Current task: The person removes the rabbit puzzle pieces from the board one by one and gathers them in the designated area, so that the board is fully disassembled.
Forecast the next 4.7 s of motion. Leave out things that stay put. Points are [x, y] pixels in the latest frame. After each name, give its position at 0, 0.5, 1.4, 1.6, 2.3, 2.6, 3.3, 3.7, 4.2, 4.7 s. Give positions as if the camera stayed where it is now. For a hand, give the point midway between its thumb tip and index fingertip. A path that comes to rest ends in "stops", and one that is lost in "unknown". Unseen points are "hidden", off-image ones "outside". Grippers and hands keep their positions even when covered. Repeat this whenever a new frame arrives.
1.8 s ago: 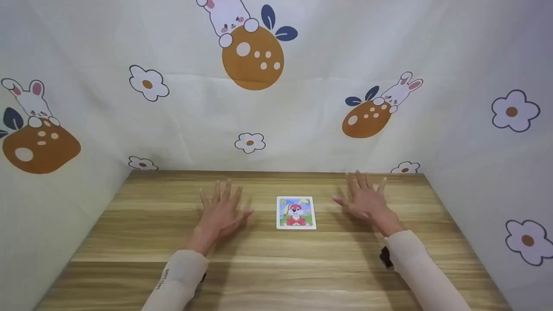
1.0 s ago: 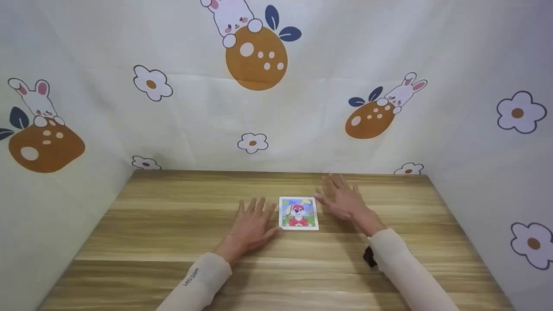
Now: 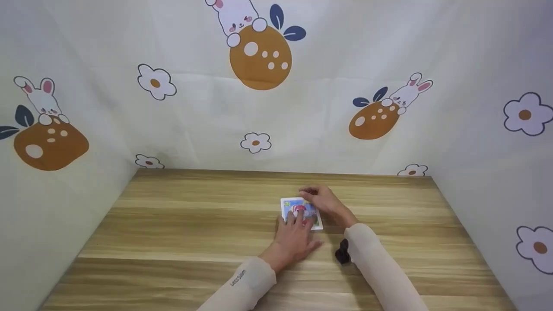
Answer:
green and blue corner puzzle piece: [288, 205] [288, 205] [288, 205] [288, 205] [288, 205] [288, 205] [288, 202] [289, 201] [294, 196] [319, 193]
right hand: [297, 194] [296, 198] [292, 201] [292, 202] [291, 200] [290, 199] [291, 199] [290, 201] [294, 196] [318, 190]

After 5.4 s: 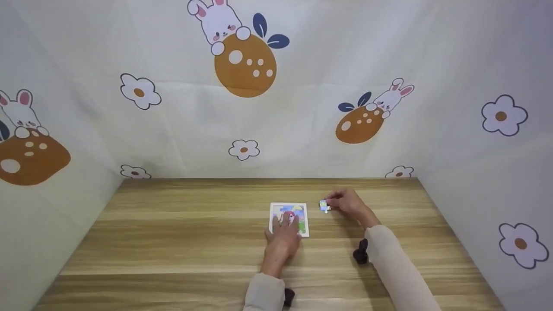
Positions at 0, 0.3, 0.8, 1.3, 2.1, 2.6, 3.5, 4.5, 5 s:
right hand: [323, 203] [322, 204] [321, 205] [319, 199] [293, 202] [289, 206] [282, 211] stops

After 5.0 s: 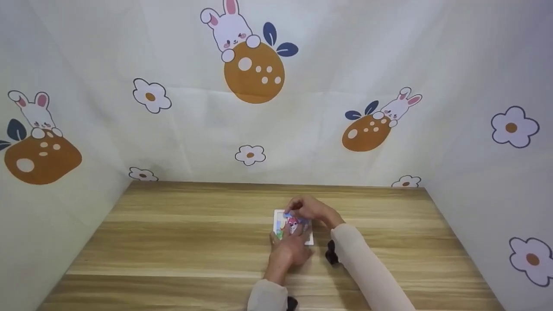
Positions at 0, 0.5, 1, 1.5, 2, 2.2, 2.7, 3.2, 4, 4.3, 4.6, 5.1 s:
blue and red edge puzzle piece: [291, 215] [291, 212] [310, 203] [331, 204] [337, 212] [338, 213] stops
right hand: [287, 215] [286, 210] [307, 200] [329, 202] [337, 210] [338, 212] [337, 215] [336, 211] [303, 213] [300, 219] stops

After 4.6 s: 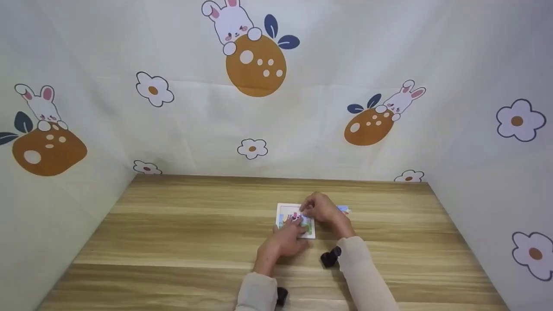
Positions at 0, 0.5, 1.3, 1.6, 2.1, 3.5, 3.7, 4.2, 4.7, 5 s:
yellow and blue corner puzzle piece: [306, 212] [306, 212] [314, 205] [330, 200] [351, 200] [355, 209] stops
left hand: [306, 240] [306, 238] [306, 238] [306, 237] [306, 237] [306, 236] [307, 234] [301, 249] stops
right hand: [301, 214] [301, 215] [315, 203] [329, 197] [350, 198] [350, 203] [337, 199] [313, 200] [297, 206] [288, 209]

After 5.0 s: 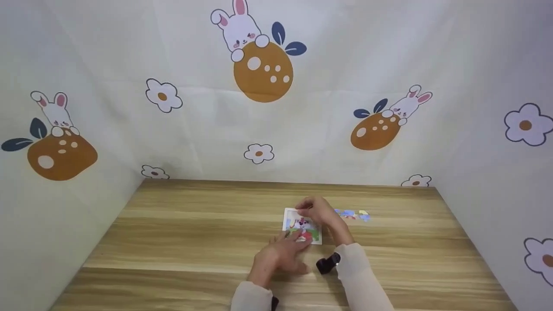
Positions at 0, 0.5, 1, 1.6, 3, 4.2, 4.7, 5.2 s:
rabbit ear puzzle piece: [290, 222] [290, 222] [291, 223] [291, 222] [331, 211] [336, 221] stops
right hand: [295, 213] [293, 220] [292, 223] [292, 223] [332, 211] [337, 223] [338, 224] [331, 216]

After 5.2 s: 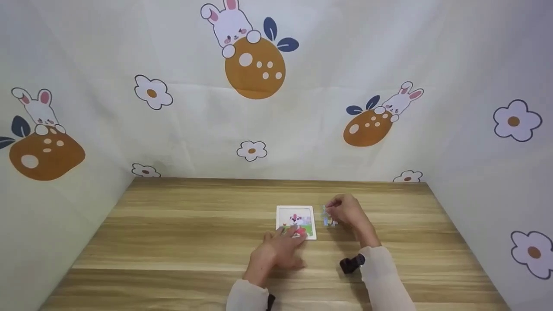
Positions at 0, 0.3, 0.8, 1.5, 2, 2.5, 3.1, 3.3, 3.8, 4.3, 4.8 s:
rabbit face puzzle piece: [296, 220] [296, 220] [296, 220] [296, 220] [297, 221] [297, 220] [302, 216] [314, 215] [339, 219] [345, 221] [344, 221]
right hand: [324, 212] [315, 209] [297, 213] [293, 216] [294, 217] [294, 216] [301, 210] [313, 210] [338, 214] stops

